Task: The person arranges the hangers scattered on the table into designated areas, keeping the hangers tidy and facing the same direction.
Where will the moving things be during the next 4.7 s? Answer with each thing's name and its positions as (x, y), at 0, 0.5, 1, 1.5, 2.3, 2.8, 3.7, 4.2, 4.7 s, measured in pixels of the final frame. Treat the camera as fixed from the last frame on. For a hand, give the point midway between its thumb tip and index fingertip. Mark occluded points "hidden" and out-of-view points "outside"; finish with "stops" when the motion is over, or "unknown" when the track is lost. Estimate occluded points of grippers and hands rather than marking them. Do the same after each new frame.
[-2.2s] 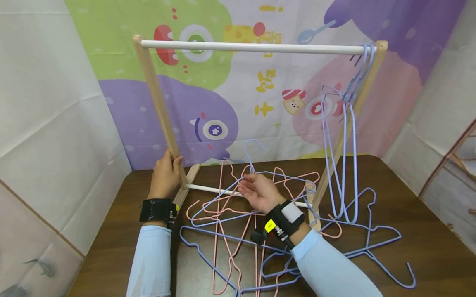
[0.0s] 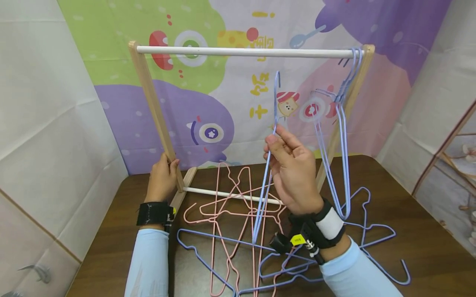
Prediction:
blue wire hanger: (268, 169) (288, 157) (309, 144) (320, 143) (323, 146) (318, 149) (334, 146) (338, 147) (321, 142)
right hand: (268, 133) (284, 121) (305, 101) (316, 100) (310, 116) (307, 144) (324, 165) (331, 166) (352, 164)

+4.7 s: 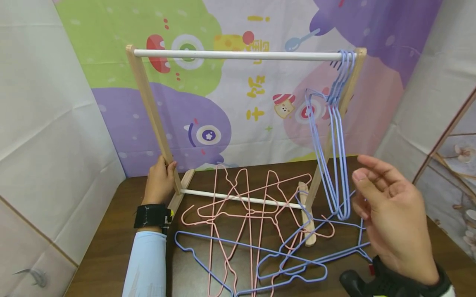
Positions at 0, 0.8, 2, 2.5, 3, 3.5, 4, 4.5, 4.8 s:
blue wire hanger: (242, 266) (242, 266) (240, 262) (241, 259) (242, 242) (243, 220) (235, 213) (238, 208) (243, 211)
right hand: (346, 164) (279, 206) (244, 262) (244, 255) (248, 241) (253, 216) (244, 203) (243, 199) (244, 196)

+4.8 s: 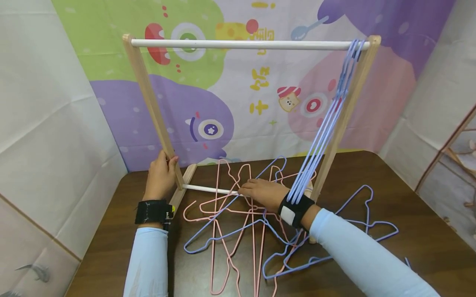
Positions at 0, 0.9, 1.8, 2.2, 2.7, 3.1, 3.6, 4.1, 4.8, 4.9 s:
blue wire hanger: (245, 208) (248, 209) (247, 210) (248, 211) (247, 214) (247, 216) (244, 218) stops
right hand: (246, 192) (253, 189) (252, 226) (254, 230) (255, 224) (260, 221) (257, 215) (252, 202) (237, 194) (238, 193)

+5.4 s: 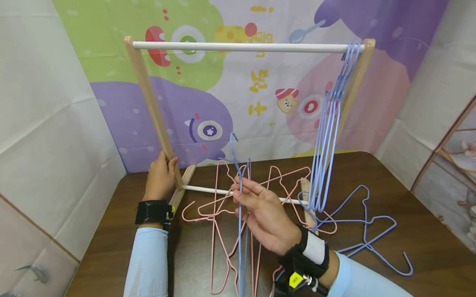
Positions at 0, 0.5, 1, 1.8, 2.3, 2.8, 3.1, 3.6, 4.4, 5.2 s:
blue wire hanger: (243, 219) (236, 219) (253, 202) (302, 139) (309, 138) (313, 143) (313, 142) (315, 147) (327, 138) (309, 141)
right hand: (233, 183) (231, 183) (247, 164) (297, 97) (305, 102) (306, 108) (305, 114) (313, 114) (333, 114) (347, 150)

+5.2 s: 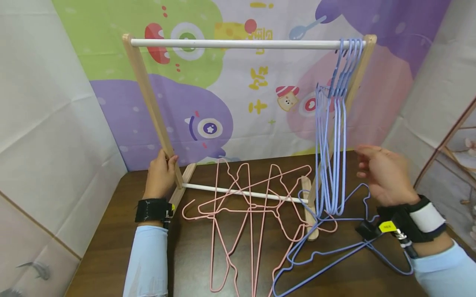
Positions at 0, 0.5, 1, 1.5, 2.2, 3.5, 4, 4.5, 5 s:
blue wire hanger: (327, 238) (327, 238) (327, 240) (324, 243) (316, 244) (303, 239) (309, 234) (304, 240) (310, 246)
pink wire hanger: (264, 196) (264, 196) (264, 196) (264, 196) (261, 196) (255, 203) stops
right hand: (347, 148) (317, 191) (307, 215) (307, 214) (302, 207) (283, 208) (287, 202) (282, 208) (303, 202)

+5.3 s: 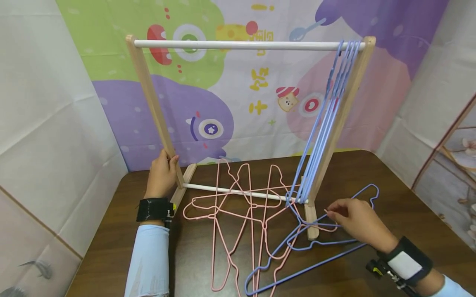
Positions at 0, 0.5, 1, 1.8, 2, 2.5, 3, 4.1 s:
blue wire hanger: (312, 245) (312, 245) (310, 245) (302, 240) stops
blue wire hanger: (345, 233) (345, 233) (341, 225) (315, 230) (312, 230) (317, 224) stops
pink wire hanger: (256, 205) (256, 205) (256, 205) (256, 205) (256, 205) (256, 205) (251, 206) (246, 204)
right hand: (319, 210) (316, 239) (310, 242) (285, 247) (281, 248) (274, 253) (259, 219) (255, 217)

